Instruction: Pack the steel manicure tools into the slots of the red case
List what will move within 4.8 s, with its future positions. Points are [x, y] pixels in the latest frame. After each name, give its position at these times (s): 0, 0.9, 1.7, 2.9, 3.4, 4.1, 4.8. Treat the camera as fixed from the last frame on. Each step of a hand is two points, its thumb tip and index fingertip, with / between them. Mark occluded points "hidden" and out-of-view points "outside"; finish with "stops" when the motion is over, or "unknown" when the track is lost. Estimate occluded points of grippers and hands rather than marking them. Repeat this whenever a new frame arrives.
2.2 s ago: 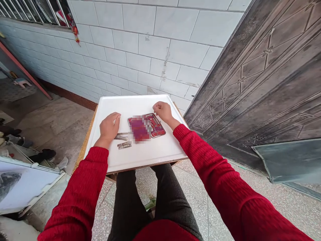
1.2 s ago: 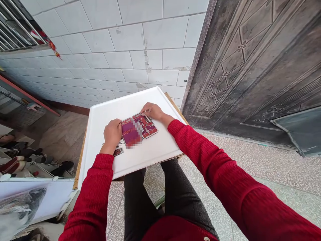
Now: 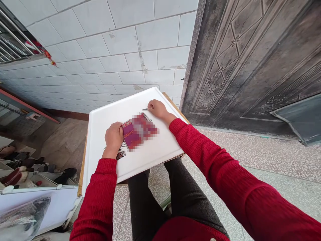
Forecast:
slim steel manicure tool: hidden [144, 112] [154, 109] [149, 108] [149, 108] hidden hidden
small steel nail clipper: hidden hidden hidden [144, 124] [152, 113] hidden hidden
right hand: [149, 109]/[148, 109] [145, 113]/[147, 115] [155, 104]/[156, 107] [146, 128]/[152, 122] [152, 112]/[156, 114] [147, 116]/[147, 119] [146, 117]/[148, 120]

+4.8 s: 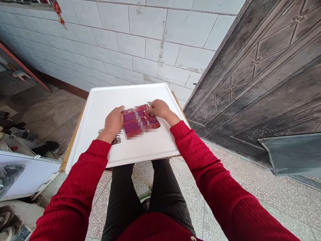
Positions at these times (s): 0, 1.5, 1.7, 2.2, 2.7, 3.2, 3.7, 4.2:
steel nail clipper: [148, 113] [148, 112] [149, 113] [146, 114] [147, 114] [148, 113] [153, 106] [152, 106]
left hand: [121, 114]/[125, 108] [120, 119]/[130, 111] [121, 119]/[130, 112] stops
right hand: [149, 110]/[150, 114] [150, 109]/[150, 111] [151, 112]/[152, 114] [148, 116]/[148, 116] [148, 117]/[148, 117] [146, 112]/[147, 114] [154, 102]/[154, 105] [151, 114]/[151, 118]

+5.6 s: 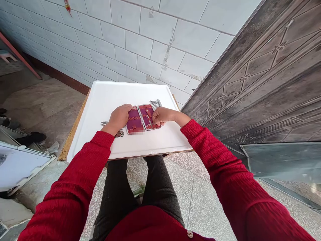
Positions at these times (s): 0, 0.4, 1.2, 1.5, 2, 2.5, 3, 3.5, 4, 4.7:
small steel scissors: [151, 122] [150, 122] [150, 120] [150, 121] [152, 124] [152, 124] [156, 127] [164, 122] [163, 123] hidden
right hand: [157, 124]/[157, 125] [153, 125]/[156, 130] [154, 129]/[150, 125] [151, 130]/[150, 125] [154, 133]/[155, 130] [152, 131]/[155, 129] [158, 132]/[158, 129] [168, 121]/[169, 120] [165, 125]/[165, 123] [157, 112]/[156, 114]

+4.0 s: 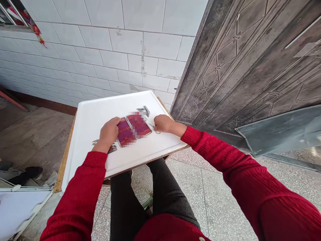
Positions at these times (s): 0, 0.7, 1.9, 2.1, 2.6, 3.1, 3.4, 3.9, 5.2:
left hand: [115, 127]/[123, 122] [115, 125]/[123, 121] [127, 157]/[132, 149] [130, 157]/[132, 152] [131, 157]/[135, 154] [106, 166]/[112, 160] [108, 166]/[113, 161] [88, 131]/[95, 131] [99, 126]/[103, 127]
right hand: [157, 130]/[157, 128] [146, 120]/[145, 122] [143, 137]/[142, 139] [146, 137]/[143, 140] [146, 142]/[144, 145] [124, 143]/[123, 147] [111, 144]/[112, 148] [113, 141]/[114, 145] [111, 138]/[115, 141]

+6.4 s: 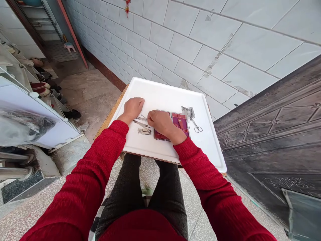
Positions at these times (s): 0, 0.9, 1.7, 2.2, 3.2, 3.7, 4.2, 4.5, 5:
thin steel pick: [145, 118] [159, 110] [158, 111] [158, 110] [157, 112] [156, 113] [157, 113] [156, 113] [156, 121]
left hand: [142, 103]/[144, 105] [146, 106]/[150, 107] [145, 105]/[148, 107] [144, 105]/[147, 107] [145, 105]/[148, 106] [152, 112]/[155, 112] [153, 114]/[158, 112] [152, 114]/[157, 112] [142, 100]/[146, 99]
right hand: [150, 118]/[149, 120] [160, 115]/[156, 105] [160, 114]/[157, 107] [161, 113]/[156, 107] [161, 112]/[154, 113] stops

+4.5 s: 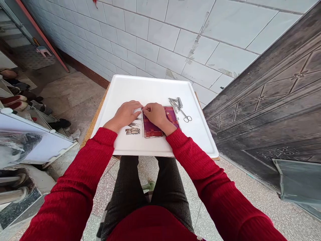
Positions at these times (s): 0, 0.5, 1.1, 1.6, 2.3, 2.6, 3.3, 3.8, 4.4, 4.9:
thin steel pick: [143, 110] [144, 119] hidden hidden hidden hidden hidden hidden hidden hidden
left hand: [139, 112]/[144, 109] [125, 100]/[130, 98] [116, 96]/[120, 94] [118, 97]/[123, 96] [119, 99]/[125, 96] [119, 99]/[126, 97] [120, 100]/[126, 97] stops
right hand: [146, 111]/[143, 114] [145, 110]/[142, 113] [135, 120]/[133, 123] [129, 125]/[132, 126] [133, 121]/[133, 124] [133, 121]/[132, 125] [133, 123]/[133, 125] [134, 121]/[134, 124] [132, 122]/[133, 125] [132, 122]/[131, 121]

